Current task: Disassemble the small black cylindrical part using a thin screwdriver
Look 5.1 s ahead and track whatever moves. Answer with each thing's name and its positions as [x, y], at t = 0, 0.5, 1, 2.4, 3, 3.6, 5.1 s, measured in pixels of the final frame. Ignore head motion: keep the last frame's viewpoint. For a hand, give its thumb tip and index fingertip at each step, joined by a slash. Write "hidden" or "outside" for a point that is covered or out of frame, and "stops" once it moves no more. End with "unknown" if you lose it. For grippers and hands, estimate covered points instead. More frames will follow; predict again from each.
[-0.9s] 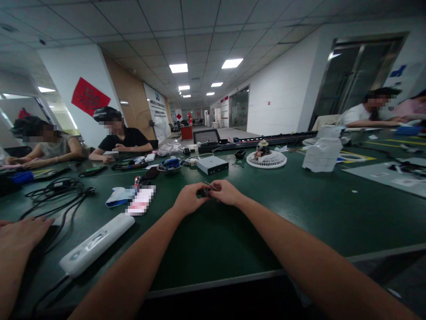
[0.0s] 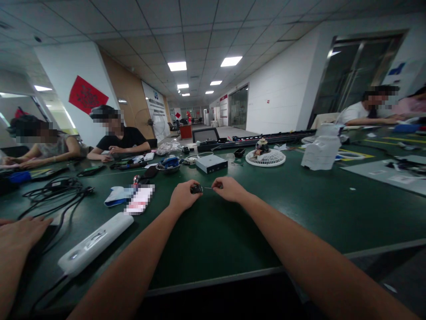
thin screwdriver: [209, 188] [210, 188] [210, 189] [213, 177] [213, 184] [212, 182] [209, 190]
left hand: [202, 195]/[201, 186] [202, 197]/[204, 188] [203, 197]/[206, 188] [208, 198]/[208, 189] [208, 201]/[211, 191] [211, 202]/[211, 193] [203, 197]/[206, 189]
right hand: [214, 189]/[212, 189] [213, 191]/[210, 192] [213, 192]/[209, 193] [209, 191]/[208, 189] [209, 194]/[210, 192] [209, 196]/[209, 192] [213, 194]/[209, 194]

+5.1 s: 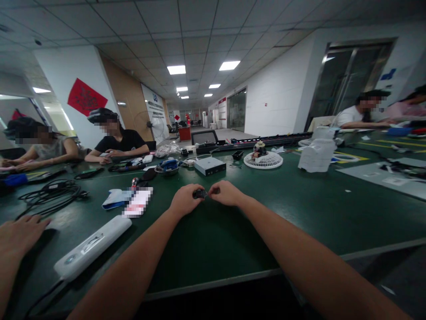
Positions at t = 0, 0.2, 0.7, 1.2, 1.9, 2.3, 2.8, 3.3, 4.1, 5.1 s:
thin screwdriver: [208, 193] [210, 193] [208, 194] [207, 191] [211, 183] [211, 181] [209, 187] [208, 186] [209, 185] [212, 184]
tiny dark insert piece: hidden hidden [206, 201] [207, 198] [206, 190] hidden hidden hidden hidden hidden

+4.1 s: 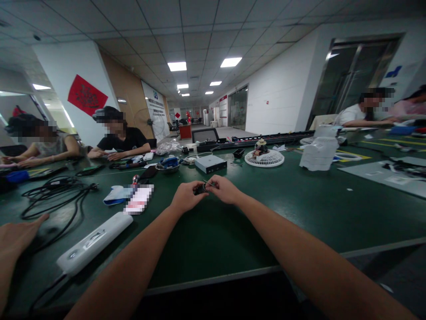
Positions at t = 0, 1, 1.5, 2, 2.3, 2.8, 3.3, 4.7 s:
right hand: [207, 188]/[206, 188] [207, 197]/[210, 193] [207, 196]/[210, 193] [207, 189]/[208, 187] [213, 190]/[209, 189] [212, 192]/[207, 192] [211, 194]/[216, 191] [207, 194]/[210, 191]

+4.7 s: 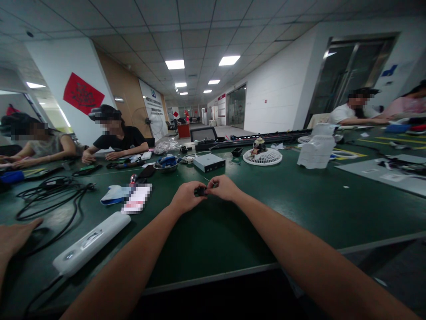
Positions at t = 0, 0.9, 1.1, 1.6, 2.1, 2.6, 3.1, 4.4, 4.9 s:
thin screwdriver: [208, 180] [206, 184] [206, 188] [208, 189] [206, 187] [209, 177] [209, 179] [208, 189] [204, 191]
tiny dark insert piece: [206, 189] hidden hidden [205, 195] [206, 195] hidden hidden [206, 195] [202, 197]
left hand: [205, 198]/[207, 189] [198, 192]/[199, 186] [200, 194]/[199, 187] [200, 195]/[203, 189] [199, 191]/[199, 185] [204, 196]/[206, 188] [204, 195]/[206, 186] [198, 195]/[204, 188] [195, 195]/[197, 187]
right hand: [206, 193]/[208, 190] [209, 187]/[209, 186] [210, 190]/[208, 190] [210, 191]/[208, 191] [206, 196]/[207, 195] [205, 191]/[206, 188] [206, 188]/[206, 186] [211, 192]/[208, 192] [204, 200]/[206, 200]

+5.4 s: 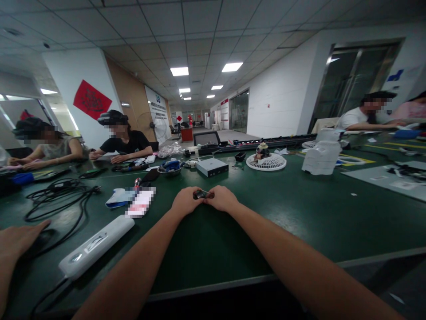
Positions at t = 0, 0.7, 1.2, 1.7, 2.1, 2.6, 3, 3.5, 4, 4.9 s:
thin screwdriver: [206, 194] [213, 182] [211, 184] [211, 183] [210, 186] [211, 190] [210, 193] [210, 189] [211, 183] [212, 187]
tiny dark insert piece: hidden hidden hidden hidden hidden hidden [209, 200] [210, 199] [210, 188] hidden
right hand: [204, 201]/[207, 200] [208, 195]/[211, 192] [209, 192]/[210, 192] [210, 194]/[210, 193] [208, 193]/[211, 190] [215, 192]/[211, 192] [214, 195]/[210, 195] [210, 199]/[212, 195] [211, 191]/[210, 188] [208, 195]/[211, 193]

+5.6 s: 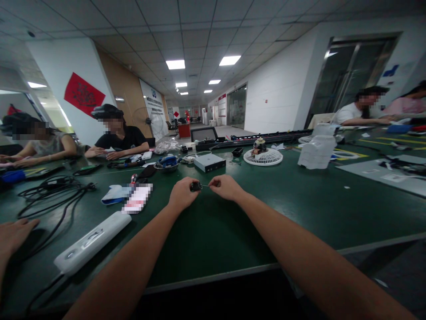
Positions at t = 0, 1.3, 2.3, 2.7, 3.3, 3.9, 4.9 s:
thin screwdriver: [206, 186] [207, 187] [210, 183] [206, 188] [211, 180] [208, 183] [206, 196]
left hand: [198, 191]/[199, 183] [198, 193]/[202, 186] [198, 192]/[203, 184] [197, 192]/[200, 184] [203, 196]/[209, 190] [197, 192]/[199, 185] [197, 193]/[199, 185]
right hand: [212, 187]/[209, 187] [212, 189]/[208, 190] [211, 189]/[213, 190] [206, 196]/[209, 194] [206, 192]/[208, 189] [211, 186]/[209, 185] [205, 207]/[211, 200]

